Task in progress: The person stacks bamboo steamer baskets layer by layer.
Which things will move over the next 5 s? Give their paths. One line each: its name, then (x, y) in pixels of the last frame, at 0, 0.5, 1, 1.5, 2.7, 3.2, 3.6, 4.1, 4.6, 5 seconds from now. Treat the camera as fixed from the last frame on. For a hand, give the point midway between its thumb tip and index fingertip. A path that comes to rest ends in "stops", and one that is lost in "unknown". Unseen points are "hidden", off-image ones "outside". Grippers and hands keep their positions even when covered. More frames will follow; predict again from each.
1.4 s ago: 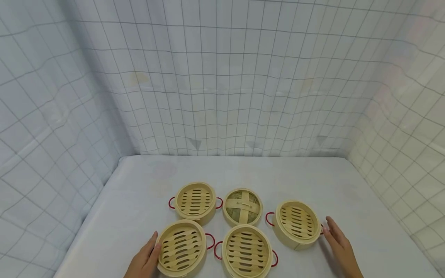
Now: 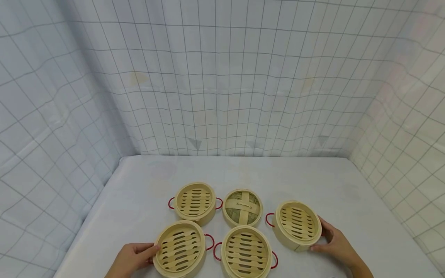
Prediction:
bamboo steamer basket with red handles: (179, 249) (178, 250) (183, 241) (217, 218) (271, 208) (282, 209) (289, 210) (296, 212) (301, 212) (301, 214)
left hand: (153, 246) (152, 248) (156, 232) (189, 207) (244, 196) (257, 197) (262, 199) (269, 200) (273, 201) (275, 202)

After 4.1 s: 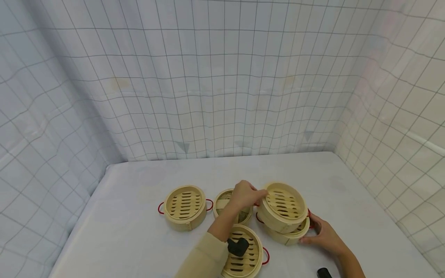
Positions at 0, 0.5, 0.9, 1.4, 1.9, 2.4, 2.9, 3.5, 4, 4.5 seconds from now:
bamboo steamer basket with red handles: (283, 207) (288, 207) (288, 208) (288, 209) (293, 208) (290, 211) (293, 211) (295, 211) (291, 210) (291, 210)
left hand: (257, 197) (260, 199) (262, 199) (261, 200) (266, 198) (263, 203) (265, 203) (268, 202) (265, 201) (264, 202)

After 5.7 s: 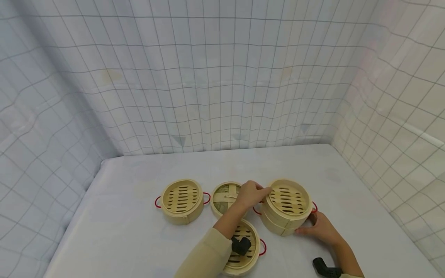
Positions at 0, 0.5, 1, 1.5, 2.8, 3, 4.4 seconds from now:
bamboo steamer basket with red handles: (243, 246) (243, 246) (243, 246) (243, 246) (231, 244) (231, 243) (271, 215)
left hand: (262, 193) (229, 186) (204, 216) (208, 230) (210, 238) (210, 238) (248, 197)

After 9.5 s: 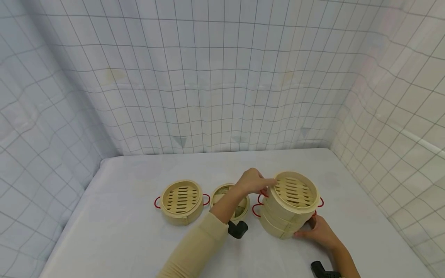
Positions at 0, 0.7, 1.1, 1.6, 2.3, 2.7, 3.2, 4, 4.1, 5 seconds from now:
left hand: (263, 188) (262, 188) (265, 187) (242, 183) (170, 179) (145, 191) (152, 200) (159, 200) stops

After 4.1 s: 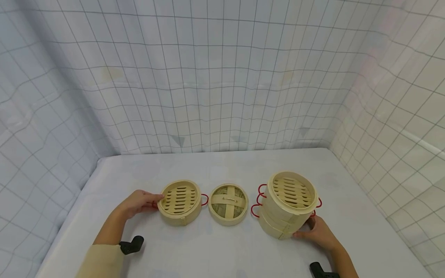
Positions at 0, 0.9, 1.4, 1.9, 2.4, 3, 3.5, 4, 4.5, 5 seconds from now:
bamboo steamer basket with red handles: (179, 202) (180, 202) (177, 194) (194, 171) (220, 159) (251, 157) (275, 162) (289, 174) (298, 182) (297, 185)
left hand: (157, 200) (156, 201) (152, 192) (168, 171) (193, 158) (220, 153) (243, 156) (257, 165) (263, 170) (261, 173)

